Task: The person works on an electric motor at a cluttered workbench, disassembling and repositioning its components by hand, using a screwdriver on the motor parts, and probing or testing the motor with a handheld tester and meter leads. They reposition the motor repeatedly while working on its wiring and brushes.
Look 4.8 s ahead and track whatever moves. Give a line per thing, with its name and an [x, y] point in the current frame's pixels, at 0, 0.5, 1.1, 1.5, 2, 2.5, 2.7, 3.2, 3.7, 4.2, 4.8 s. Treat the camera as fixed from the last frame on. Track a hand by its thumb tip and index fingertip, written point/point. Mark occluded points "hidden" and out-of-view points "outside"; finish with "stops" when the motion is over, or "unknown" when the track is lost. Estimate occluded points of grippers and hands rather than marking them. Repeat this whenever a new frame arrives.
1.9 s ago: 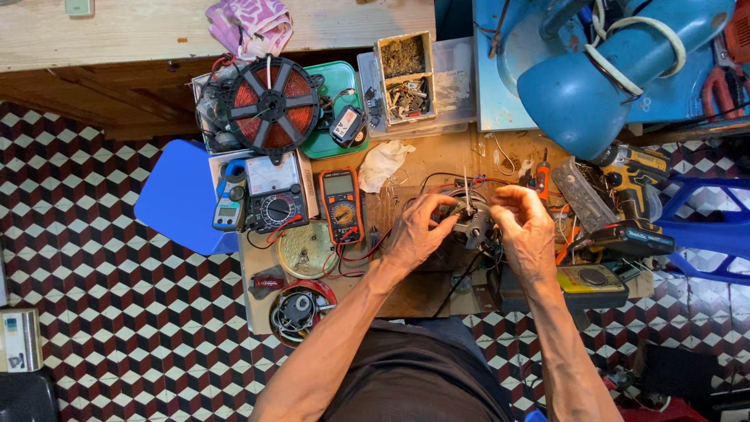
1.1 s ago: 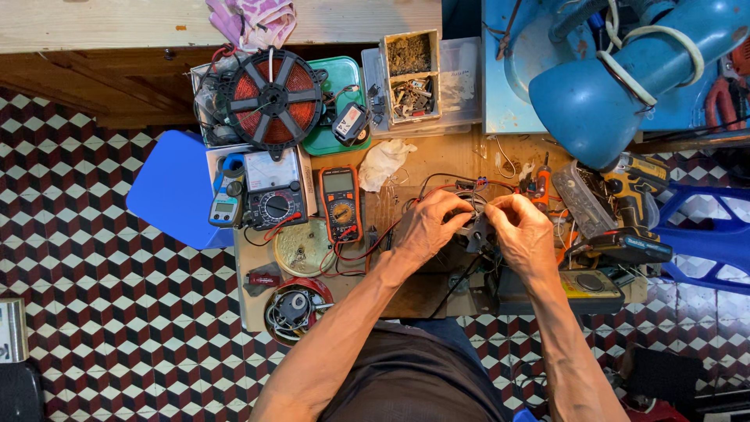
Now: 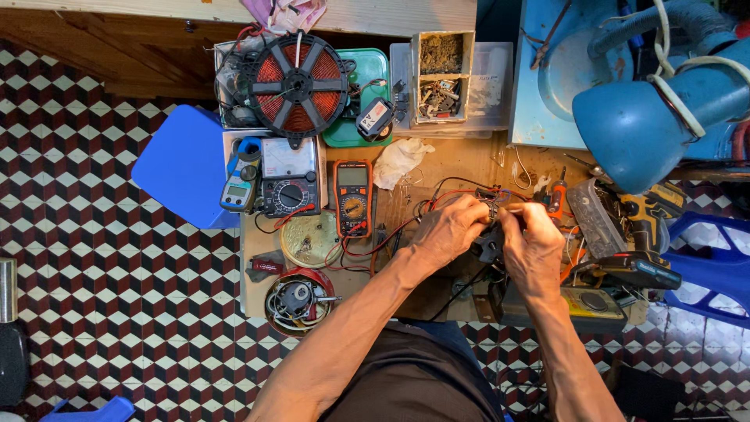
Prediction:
grey metal electric motor: [486, 238] [490, 236] [487, 237] [495, 237] [498, 236] [494, 238] [489, 238] [494, 236] [499, 234] [479, 237] [454, 224]
white zip tie: [497, 209] [499, 206] [493, 219] [497, 206] [508, 208] [498, 206] [500, 209] [504, 215] [508, 221] [511, 206] hidden
left hand: [484, 227]/[483, 218] [486, 226]/[484, 219] [485, 223]/[485, 217] [485, 224]/[488, 216] [490, 223]/[490, 209] [486, 221]/[486, 213] [486, 221]/[486, 214] [480, 225]/[481, 217] [488, 224]/[488, 213] [484, 229]/[485, 220] [472, 239]/[471, 228]
right hand: [503, 209]/[509, 209] [511, 207]/[512, 208] [513, 225]/[510, 225] [515, 206]/[514, 208] [510, 226]/[510, 211] [515, 202]/[506, 214] [502, 211]/[490, 225] [490, 215]/[480, 238] [540, 216]/[529, 206] [503, 211]/[488, 229] [481, 228]/[484, 247]

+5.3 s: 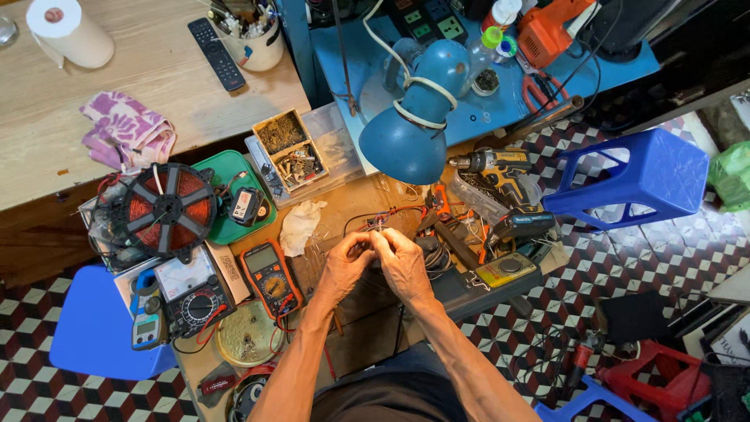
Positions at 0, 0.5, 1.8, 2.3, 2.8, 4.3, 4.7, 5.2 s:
red-handled scissors: [533, 80] [533, 80] [533, 80] [533, 80] hidden [364, 271] [489, 259] [540, 135]
grey metal electric motor: [370, 245] [372, 244] [347, 261] stops
white zip tie: hidden hidden hidden [379, 231] [355, 242] [320, 258] hidden hidden
left hand: [375, 251]/[374, 240] [375, 244]/[375, 239] [364, 246]/[364, 238] [373, 237]/[368, 232] [355, 246]/[349, 240] [317, 253]/[313, 250] [289, 240]/[280, 234] [327, 244]/[318, 255]
right hand: [376, 237]/[374, 242] [382, 225]/[373, 237] [547, 103]/[542, 95] [527, 128]/[527, 119] unknown

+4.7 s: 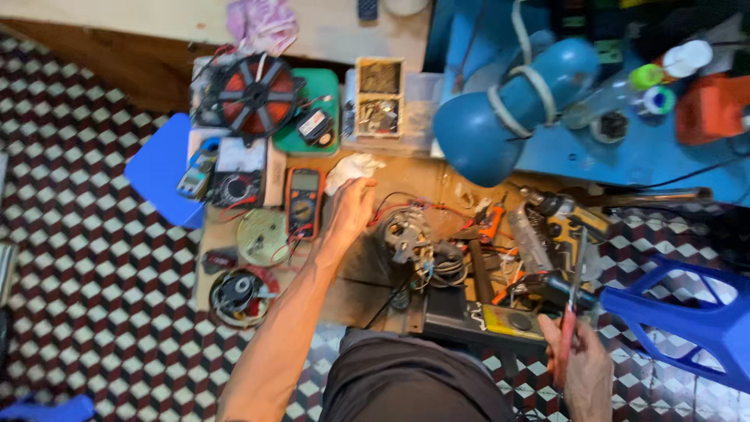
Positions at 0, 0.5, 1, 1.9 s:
red-handled scissors: [571, 311] [697, 220] [652, 177] hidden
grey metal electric motor: [404, 236] [404, 236] [404, 236] [402, 256]
left hand: [375, 188]/[370, 180] [405, 211]/[392, 216] [382, 194]/[382, 203] [393, 247]/[395, 230]
right hand: [546, 320]/[557, 321] [671, 240]/[696, 255] unknown

